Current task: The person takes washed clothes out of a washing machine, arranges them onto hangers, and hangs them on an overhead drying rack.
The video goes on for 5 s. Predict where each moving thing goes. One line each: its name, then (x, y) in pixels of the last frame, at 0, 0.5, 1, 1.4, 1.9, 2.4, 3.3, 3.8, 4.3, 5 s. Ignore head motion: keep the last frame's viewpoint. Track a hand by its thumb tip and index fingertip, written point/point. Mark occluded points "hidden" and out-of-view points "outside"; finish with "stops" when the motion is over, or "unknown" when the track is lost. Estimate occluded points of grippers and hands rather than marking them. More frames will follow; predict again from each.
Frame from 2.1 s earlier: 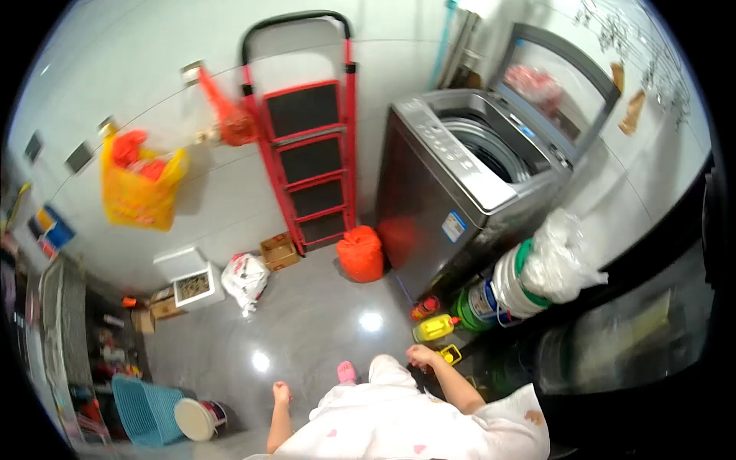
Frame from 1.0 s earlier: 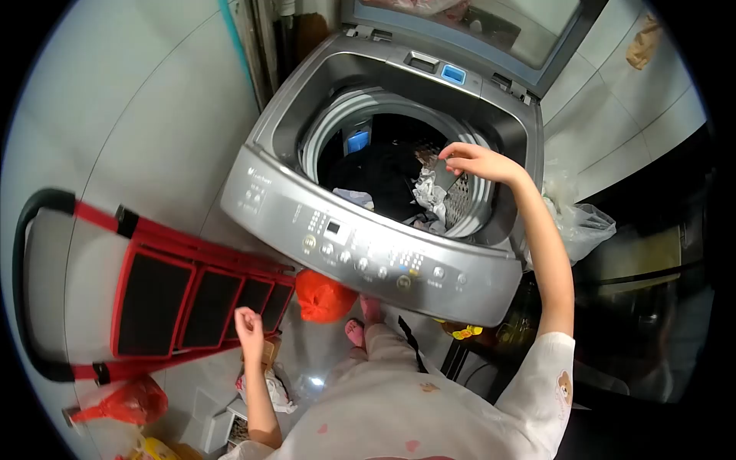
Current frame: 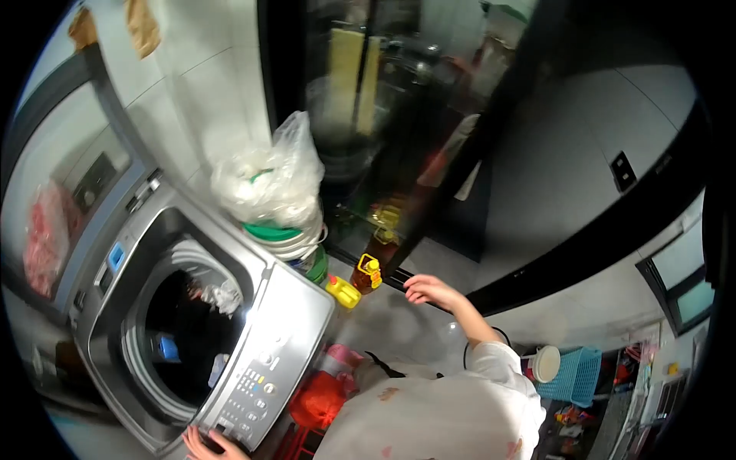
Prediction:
blue patterned pajama top: (219, 369) (219, 369) (219, 369) (219, 369) (219, 369) (219, 369) (221, 381) (188, 370) (76, 354) (225, 439)

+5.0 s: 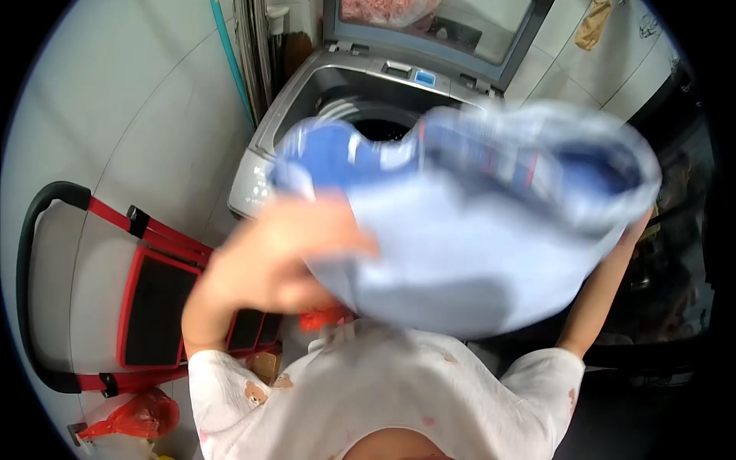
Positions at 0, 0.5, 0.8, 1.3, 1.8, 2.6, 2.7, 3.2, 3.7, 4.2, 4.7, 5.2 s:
blue patterned pajama top: (460, 219) (393, 262) (395, 276) (357, 354) (396, 431) (448, 368) (454, 368) (395, 411) (395, 393) (343, 334) (298, 180) (320, 178)
left hand: (347, 270)/(367, 249) (331, 273)/(334, 270) (340, 347)/(343, 343) (318, 446)/(315, 437) (287, 431)/(290, 406) (346, 337)/(343, 330) (335, 331)/(332, 327) (252, 353)/(235, 355) (315, 390)/(335, 380) (274, 338)/(293, 320) (203, 120)/(210, 71) (336, 169)/(331, 163)
right hand: (641, 177)/(630, 157) (462, 302)/(465, 286) (429, 325)/(422, 309) (431, 396)/(427, 385) (500, 367)/(509, 367) (534, 358)/(545, 358) (554, 352)/(564, 346) (586, 317)/(588, 300) (472, 347)/(450, 352) (405, 329)/(386, 332) (301, 100)/(297, 103) (416, 160)/(415, 159)

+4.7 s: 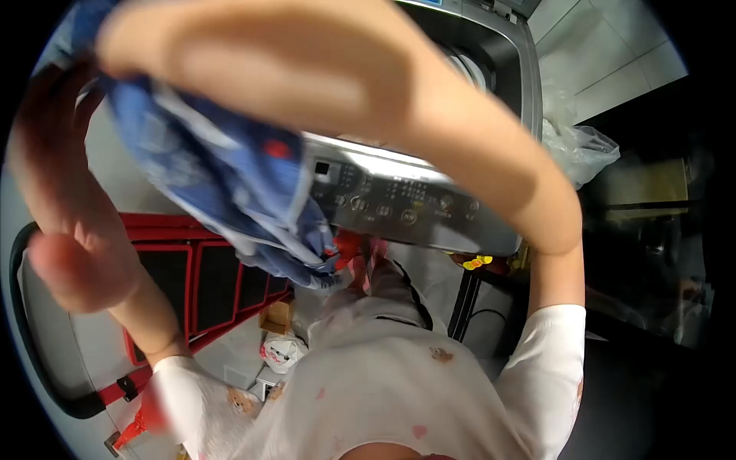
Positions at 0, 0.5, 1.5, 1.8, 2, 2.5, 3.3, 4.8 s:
blue patterned pajama top: (230, 172) (274, 188) (281, 192) (282, 193) (282, 194) (284, 189) (283, 179) (298, 373)
light blue jeans: hidden (382, 152) (382, 152) (382, 152) (380, 160) (383, 143) (438, 11) hidden
beige garment: hidden (362, 94) (345, 101) (346, 63) (346, 64) (346, 64) hidden hidden
left hand: (46, 180)/(68, 77) (316, 115)/(310, 107) (306, 121)/(305, 107) (304, 118)/(303, 108) (305, 119)/(305, 106) (304, 112)/(303, 103) (326, 109)/(307, 103) unknown
right hand: (137, 75)/(160, 70) (423, 90)/(421, 89) (360, 107)/(366, 111) (353, 94)/(360, 101) (364, 168)/(372, 159) (375, 137)/(385, 137) unknown

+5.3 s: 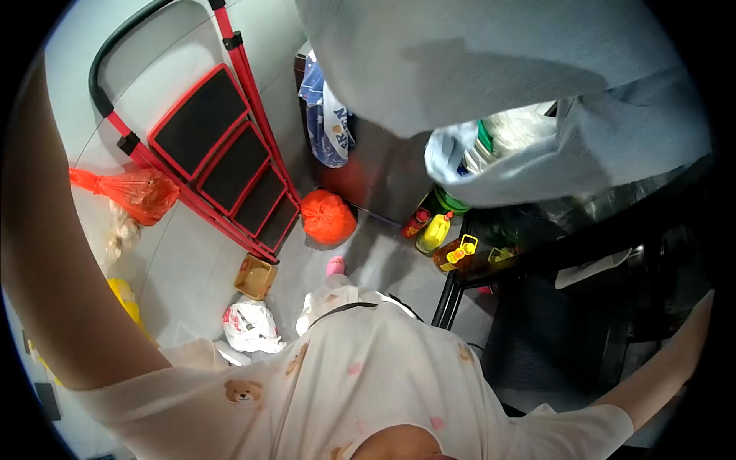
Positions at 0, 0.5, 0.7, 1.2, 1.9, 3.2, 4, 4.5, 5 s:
light blue jeans: hidden hidden (272, 165) (183, 142) (110, 211) hidden (92, 323) (100, 305) (172, 293)
pink clothes hanger: hidden hidden hidden hidden hidden hidden (275, 110) (252, 110) (203, 154)

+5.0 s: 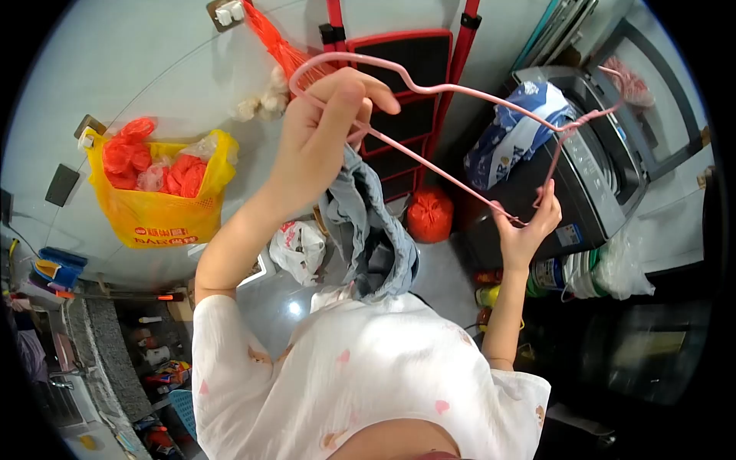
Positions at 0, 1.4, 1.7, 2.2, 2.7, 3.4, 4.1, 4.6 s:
light blue jeans: (368, 230) (363, 229) (363, 225) (393, 232) (409, 224) (481, 148) hidden outside
pink clothes hanger: (471, 132) (412, 155) (423, 146) (441, 165) (450, 161) outside hidden hidden
left hand: (330, 78)/(363, 97) (242, 127)/(263, 150) (250, 116)/(271, 142) (276, 128)/(298, 154) (276, 127)/(265, 96) unknown
right hand: (496, 205)/(550, 185) (487, 232)/(487, 220) (495, 223)/(490, 212) (521, 225)/(520, 238) (530, 210)/(533, 214) (677, 91)/(675, 108) unknown

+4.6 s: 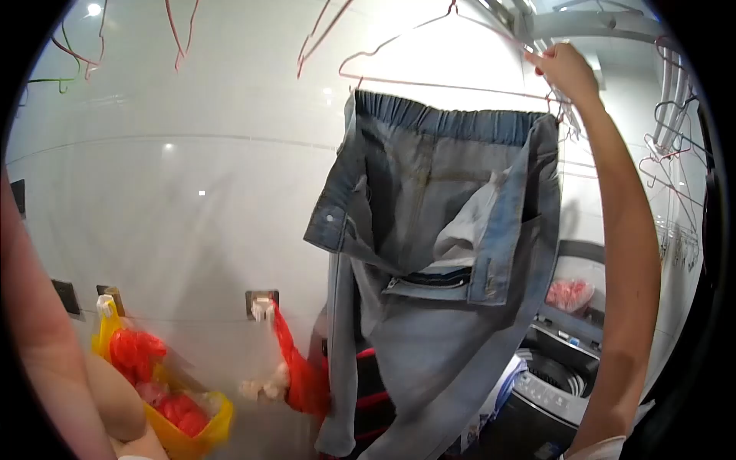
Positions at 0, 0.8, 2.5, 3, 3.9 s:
light blue jeans: (437, 264) (514, 354) stops
left hand: (203, 141)/(187, 126) (370, 386)/(381, 338) outside outside outside

